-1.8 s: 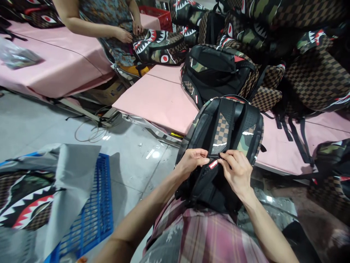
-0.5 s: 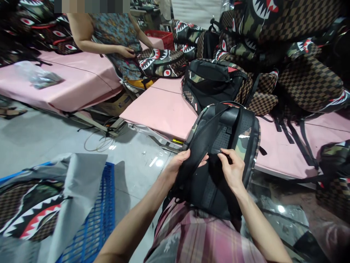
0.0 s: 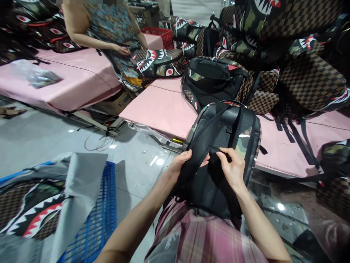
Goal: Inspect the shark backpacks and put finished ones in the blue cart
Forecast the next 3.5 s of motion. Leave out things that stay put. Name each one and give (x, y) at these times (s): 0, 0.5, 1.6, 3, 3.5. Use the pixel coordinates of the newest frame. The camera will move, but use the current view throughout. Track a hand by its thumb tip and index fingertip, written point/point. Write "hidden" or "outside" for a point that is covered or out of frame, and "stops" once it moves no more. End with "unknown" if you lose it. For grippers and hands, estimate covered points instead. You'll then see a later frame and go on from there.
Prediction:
camo checkered shark backpack: (218, 159) (219, 158) (219, 159) (219, 159) (234, 146)
small thread snips: (216, 150) (218, 149) (219, 153) (252, 168) (283, 136)
left hand: (194, 150)/(201, 151) (195, 151)/(203, 151) (196, 151)/(205, 152) (198, 152)/(192, 144) (269, 106)/(271, 102)
right hand: (219, 152)/(218, 151) (220, 153)/(220, 151) (220, 156)/(219, 154) (249, 163)/(249, 154) (272, 134)/(267, 131)

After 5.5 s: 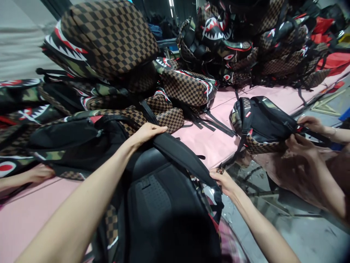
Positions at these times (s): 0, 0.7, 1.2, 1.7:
camo checkered shark backpack: (159, 212) (152, 219) (148, 215) (153, 218)
right hand: (209, 175)/(209, 179) (207, 173)/(207, 171) (204, 176)/(205, 172) (203, 177)/(206, 173)

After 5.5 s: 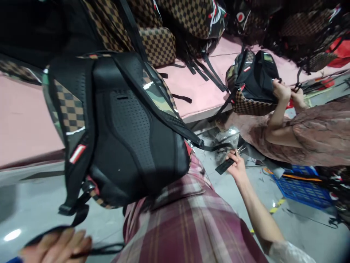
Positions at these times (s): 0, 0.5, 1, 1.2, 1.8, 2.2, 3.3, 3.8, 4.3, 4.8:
camo checkered shark backpack: (120, 128) (124, 128) (129, 130) (128, 126) (125, 120) (124, 121) (127, 132) (127, 131) (129, 129) (126, 127)
small thread snips: (239, 151) (233, 147) (190, 122) (193, 119) (195, 121) (191, 121) (180, 129) (174, 130) (171, 131) (181, 112)
right hand: (230, 150)/(229, 158) (226, 142)/(224, 153) (183, 123)/(182, 121) (183, 120)/(184, 122) (192, 123)/(192, 120) (188, 123)/(187, 123) (182, 131)/(181, 127) (179, 131)/(178, 129) (174, 132)/(173, 131) (180, 141)/(180, 125)

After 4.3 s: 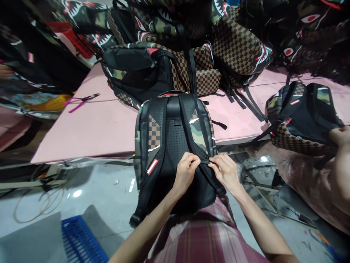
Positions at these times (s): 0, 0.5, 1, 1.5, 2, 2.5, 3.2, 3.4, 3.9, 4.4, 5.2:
camo checkered shark backpack: (176, 153) (176, 153) (179, 138) (184, 125) (180, 125) (182, 103) (196, 108) (201, 111) (209, 123) (212, 129) (211, 130)
small thread snips: (208, 161) (220, 145) (233, 129) (236, 120) (201, 112) (213, 80) (210, 82) (219, 83) (232, 89) (247, 91) (246, 90)
left hand: (199, 160)/(199, 165) (168, 119)/(171, 117) (183, 74)/(186, 76) (202, 78)/(205, 78) (195, 76)/(192, 83) (196, 60)/(195, 72) (203, 67)/(199, 60) (211, 69)/(206, 61) (225, 75)/(220, 66) (231, 79)/(228, 71) (232, 79)/(232, 74)
right hand: (211, 163)/(209, 162) (213, 172)/(216, 155) (222, 124)/(219, 121) (225, 117)/(220, 119) (207, 105)/(198, 96) (212, 81)/(203, 75) (216, 79)/(203, 69) (224, 82)/(210, 78) (236, 88)/(223, 82) (243, 90)/(238, 92) (249, 89)/(246, 88)

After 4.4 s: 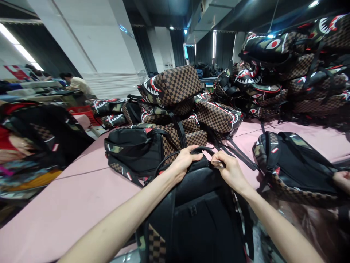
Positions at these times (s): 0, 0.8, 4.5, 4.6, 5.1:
camo checkered shark backpack: (194, 212) (192, 217) (218, 190) (213, 198) (187, 239)
right hand: (217, 163)/(213, 166) (220, 164)/(218, 163) (235, 169)/(230, 169) (251, 177)/(242, 179) (229, 196)/(228, 186)

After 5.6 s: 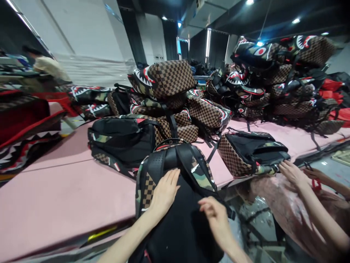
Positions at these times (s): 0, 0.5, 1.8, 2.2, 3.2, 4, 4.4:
camo checkered shark backpack: (178, 205) (180, 205) (181, 214) (182, 210) (175, 210) (177, 211) (182, 207)
small thread snips: hidden (199, 165) (200, 209) (196, 207) hidden (197, 188) (201, 192)
left hand: (175, 183)/(180, 169) (119, 191)/(138, 175) (176, 199)/(173, 204) (175, 188)/(175, 190) (163, 192)/(168, 195) (173, 180)/(176, 182) (185, 181)/(183, 184)
right hand: (205, 203)/(198, 204) (203, 165)/(193, 160) (201, 199)/(194, 204) (199, 195)/(193, 202) (170, 178)/(174, 183) (192, 184)/(190, 185) (196, 187)/(195, 190)

